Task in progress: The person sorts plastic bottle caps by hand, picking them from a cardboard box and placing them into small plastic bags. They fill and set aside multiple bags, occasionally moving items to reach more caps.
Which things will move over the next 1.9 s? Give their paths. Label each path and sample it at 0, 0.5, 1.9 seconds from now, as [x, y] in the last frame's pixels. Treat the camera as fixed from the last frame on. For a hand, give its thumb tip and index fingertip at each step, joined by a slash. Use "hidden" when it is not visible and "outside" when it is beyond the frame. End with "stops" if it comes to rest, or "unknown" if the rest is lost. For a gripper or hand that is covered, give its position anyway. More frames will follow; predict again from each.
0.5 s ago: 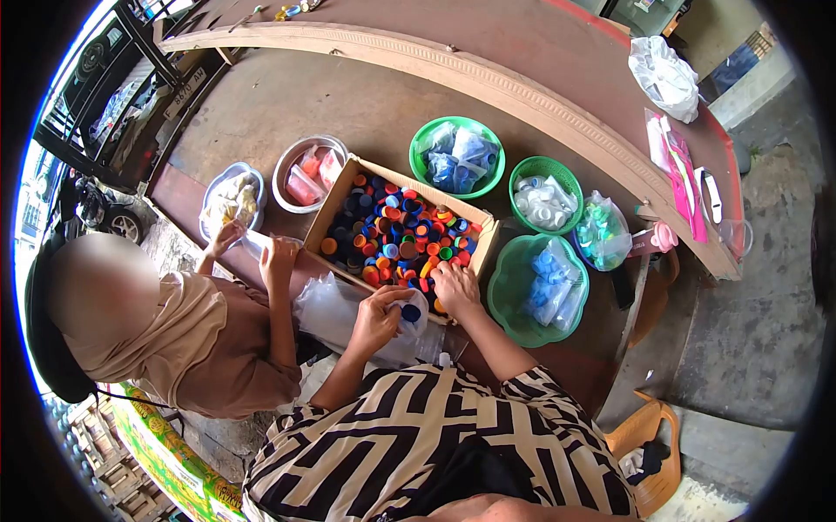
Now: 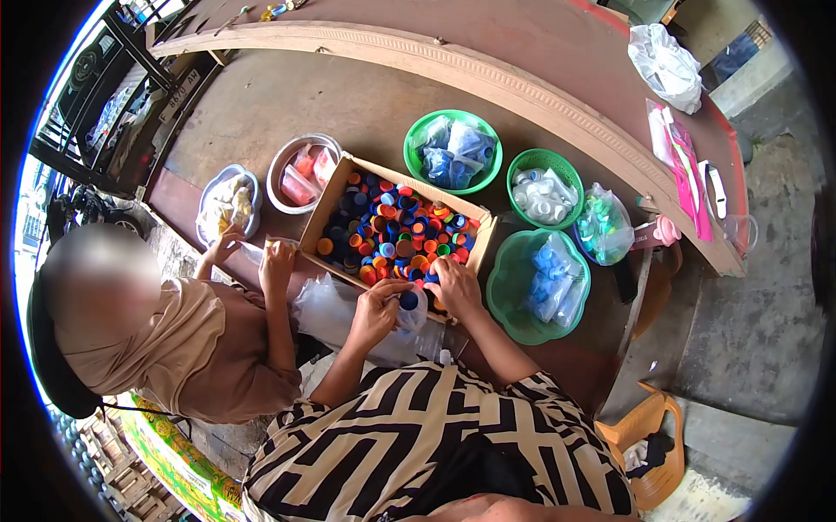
small clear plastic bag with blue caps: [409, 308] [413, 326] [409, 308]
dark blue bottle cap: [431, 278] [416, 318] hidden
right hand: [428, 282]/[435, 268] [414, 326]/[422, 310] [436, 274]/[445, 266]

